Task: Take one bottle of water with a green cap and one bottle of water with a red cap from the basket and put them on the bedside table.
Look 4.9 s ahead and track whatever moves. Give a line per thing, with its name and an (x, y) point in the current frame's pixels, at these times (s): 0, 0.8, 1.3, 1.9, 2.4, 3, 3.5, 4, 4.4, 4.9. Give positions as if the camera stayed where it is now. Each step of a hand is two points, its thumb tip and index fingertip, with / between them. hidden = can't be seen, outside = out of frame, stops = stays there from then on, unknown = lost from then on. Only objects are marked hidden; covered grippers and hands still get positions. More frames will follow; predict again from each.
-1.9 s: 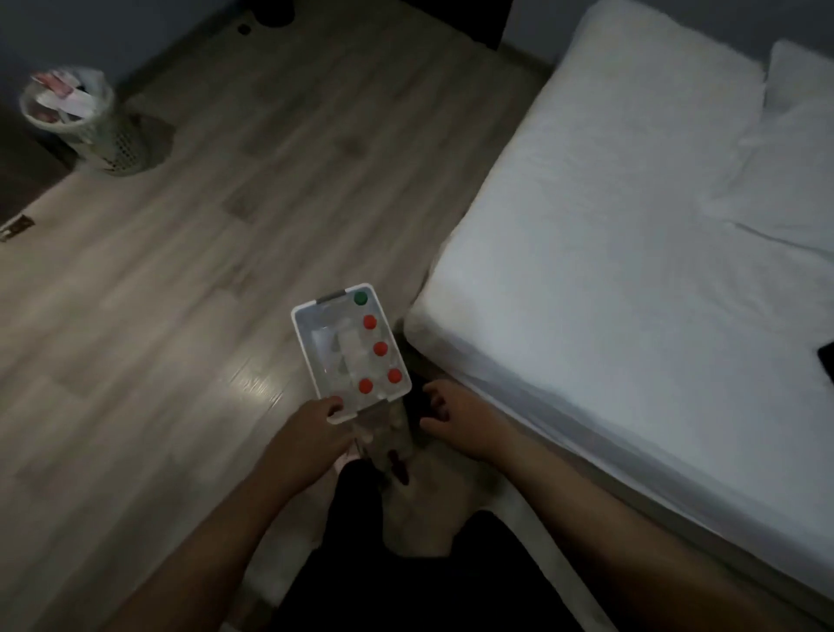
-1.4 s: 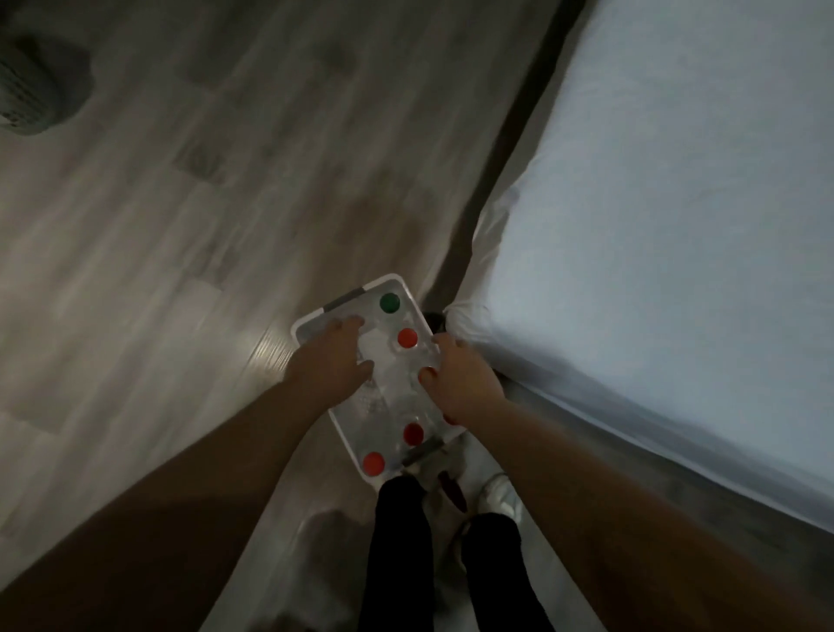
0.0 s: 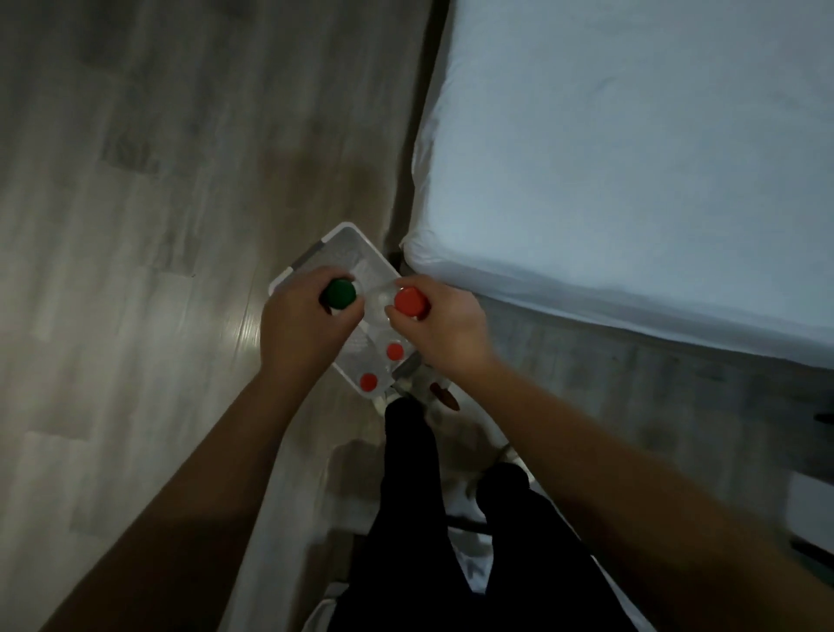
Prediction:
green-capped water bottle: (343, 301) outside outside outside outside outside outside outside outside outside
red-capped water bottle: (401, 306) outside outside outside outside outside outside outside outside outside
left hand: (363, 296)/(356, 281) outside outside outside outside outside outside outside outside outside
right hand: (387, 308)/(393, 285) outside outside outside outside outside outside outside outside outside

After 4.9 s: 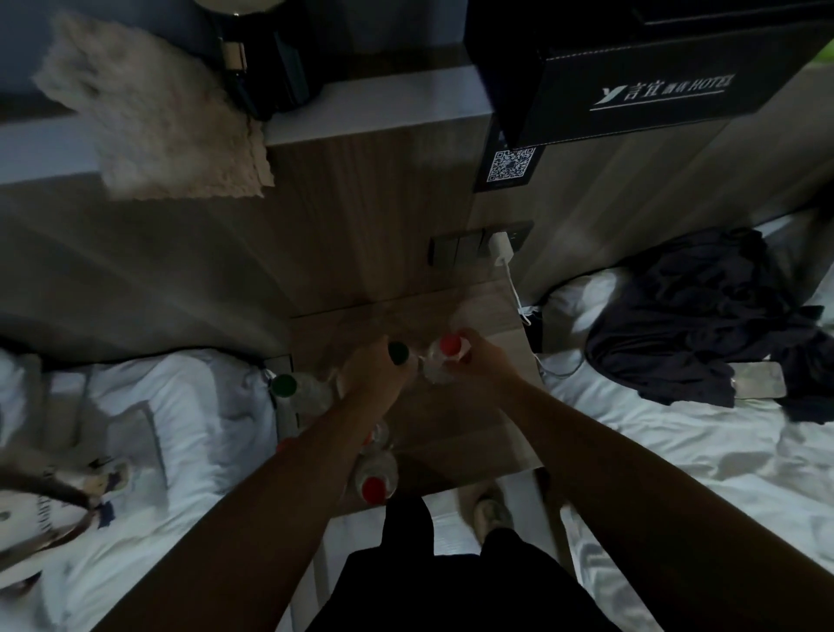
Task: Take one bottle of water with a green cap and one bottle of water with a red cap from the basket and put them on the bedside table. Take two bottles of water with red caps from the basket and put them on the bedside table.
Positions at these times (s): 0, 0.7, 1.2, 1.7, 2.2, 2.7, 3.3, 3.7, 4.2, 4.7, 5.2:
left hand: (415, 356)/(386, 337) (516, 572)/(471, 538) outside outside outside outside unknown
right hand: (438, 363)/(451, 336) (565, 524)/(541, 457) outside/(510, 599) outside outside outside unknown

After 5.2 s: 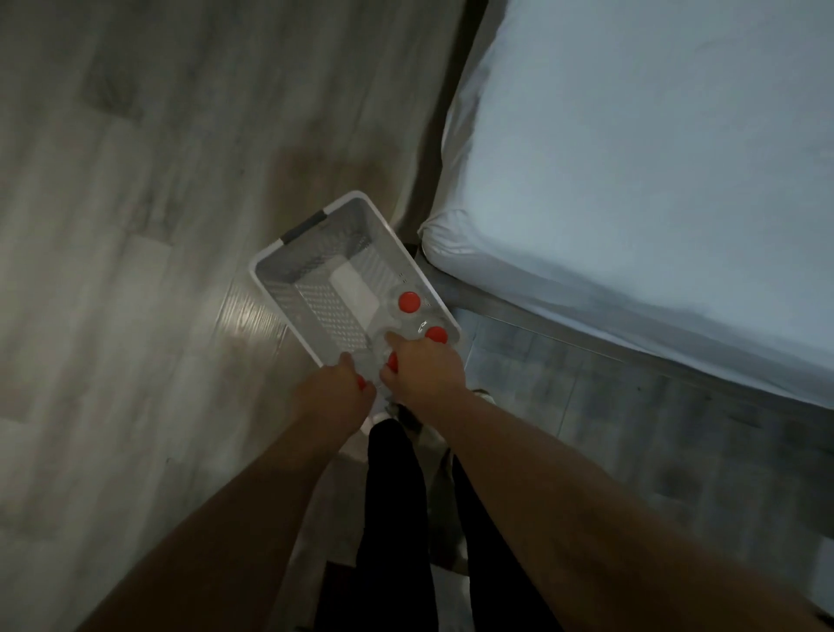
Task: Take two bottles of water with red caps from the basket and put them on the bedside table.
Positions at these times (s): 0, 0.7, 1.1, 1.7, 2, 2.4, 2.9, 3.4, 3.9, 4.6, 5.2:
red-capped water bottle: (364, 379) (452, 517) outside outside outside outside outside outside outside outside outside
red-capped water bottle: (390, 358) (559, 523) outside outside outside outside outside outside outside outside outside
left hand: (368, 377)/(351, 364) (494, 589)/(479, 567) outside unknown
right hand: (385, 359)/(389, 343) (614, 603)/(593, 544) outside unknown

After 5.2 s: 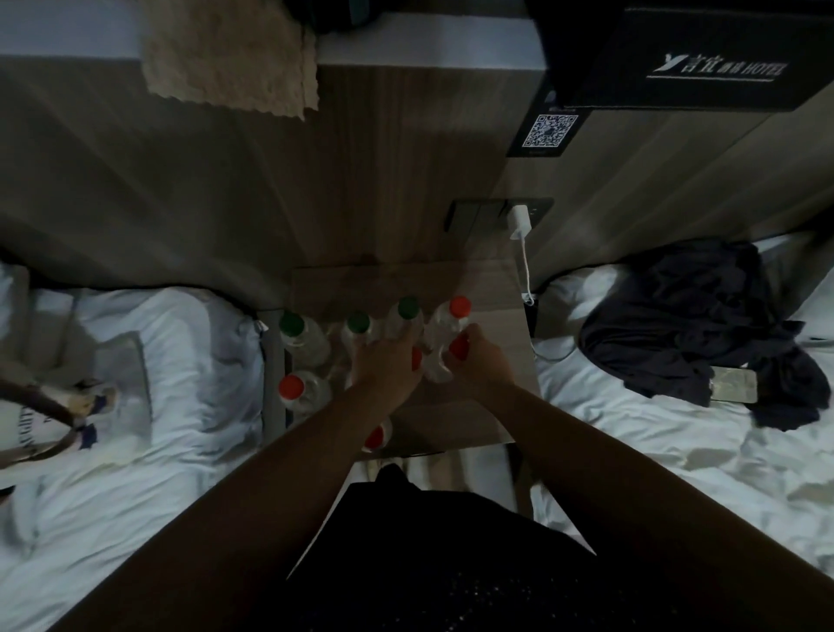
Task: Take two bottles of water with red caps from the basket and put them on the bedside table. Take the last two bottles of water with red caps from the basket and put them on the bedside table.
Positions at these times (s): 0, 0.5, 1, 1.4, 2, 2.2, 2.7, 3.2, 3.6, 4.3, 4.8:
left hand: (424, 356)/(415, 311) (403, 445)/(385, 413) outside outside outside outside outside outside outside outside outside
right hand: (443, 353)/(457, 336) (486, 431)/(486, 398) (574, 591)/(534, 536) outside outside outside outside outside outside outside outside

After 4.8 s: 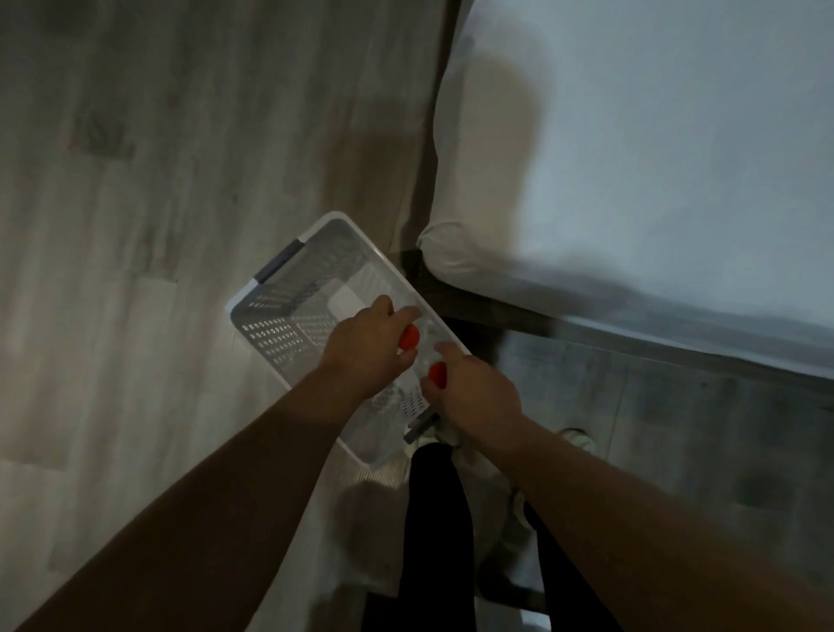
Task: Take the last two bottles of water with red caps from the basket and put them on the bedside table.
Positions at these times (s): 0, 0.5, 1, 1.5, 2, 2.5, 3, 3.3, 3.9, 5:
red-capped water bottle: (408, 339) (404, 338) (445, 383) outside hidden hidden hidden hidden outside outside
red-capped water bottle: (437, 375) (435, 370) (514, 410) outside outside outside hidden hidden outside outside
left hand: (418, 345)/(418, 303) (420, 337)/(418, 299) (462, 401)/(456, 351) unknown
right hand: (421, 376)/(435, 346) (426, 363)/(438, 358) (525, 422)/(521, 411) unknown

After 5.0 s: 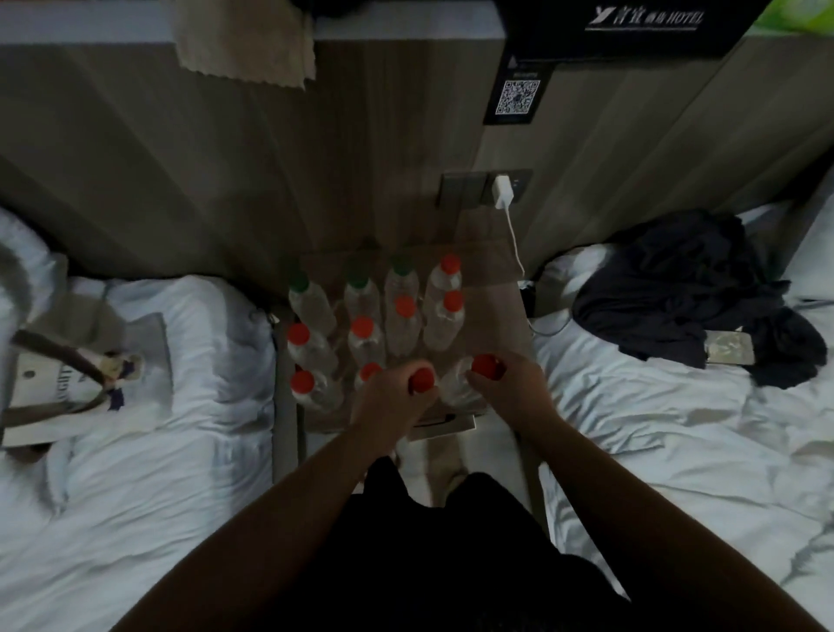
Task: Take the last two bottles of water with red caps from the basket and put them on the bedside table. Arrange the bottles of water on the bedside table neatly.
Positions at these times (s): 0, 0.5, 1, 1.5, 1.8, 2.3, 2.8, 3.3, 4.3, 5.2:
red-capped water bottle: (420, 384) (416, 364) (415, 371) stops
red-capped water bottle: (468, 379) (453, 366) stops
green-capped water bottle: (311, 302) (311, 302) (311, 302) (311, 302) (311, 302) (309, 295) (297, 242) (307, 218) (302, 229) (302, 229)
green-capped water bottle: (362, 297) (362, 297) (362, 297) (362, 297) (362, 297) (347, 295) (334, 245) (332, 224) (336, 228) (336, 228)
left hand: (444, 389)/(436, 372) (429, 357)/(423, 352) (432, 357)/(414, 345) (356, 309)/(334, 291) (317, 284)/(288, 260) (314, 284)/(301, 283) (299, 226)/(288, 239) (308, 210)/(298, 216) (357, 256)/(346, 252) (428, 267)/(409, 269)
right hand: (466, 375)/(480, 362) (445, 361)/(455, 358) (452, 365)/(459, 363) (427, 309)/(432, 276) (364, 281)/(369, 246) (339, 290)/(353, 286) (335, 236)/(342, 228) (326, 210)/(336, 216) (412, 244)/(414, 230) (432, 273)/(437, 263)

